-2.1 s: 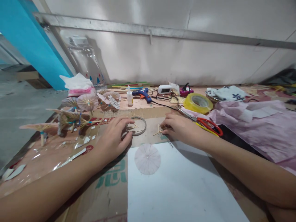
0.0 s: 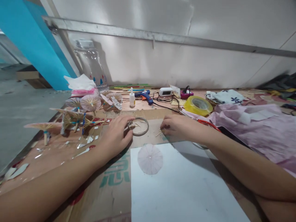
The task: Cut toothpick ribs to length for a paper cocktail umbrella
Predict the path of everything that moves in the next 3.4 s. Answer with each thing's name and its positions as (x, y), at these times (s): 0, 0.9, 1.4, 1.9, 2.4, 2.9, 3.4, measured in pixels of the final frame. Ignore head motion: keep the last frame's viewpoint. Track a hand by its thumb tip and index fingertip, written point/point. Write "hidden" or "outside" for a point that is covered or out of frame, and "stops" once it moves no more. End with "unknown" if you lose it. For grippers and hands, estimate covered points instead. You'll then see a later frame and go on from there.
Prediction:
short wooden toothpick piece: (159, 133) (150, 123) hidden hidden hidden hidden hidden
right hand: (165, 131)/(163, 130) (153, 124)/(151, 126) (173, 119)/(169, 118) (172, 125)/(172, 128) (177, 129)/(176, 132) (173, 129)/(173, 132) (166, 130)/(166, 132)

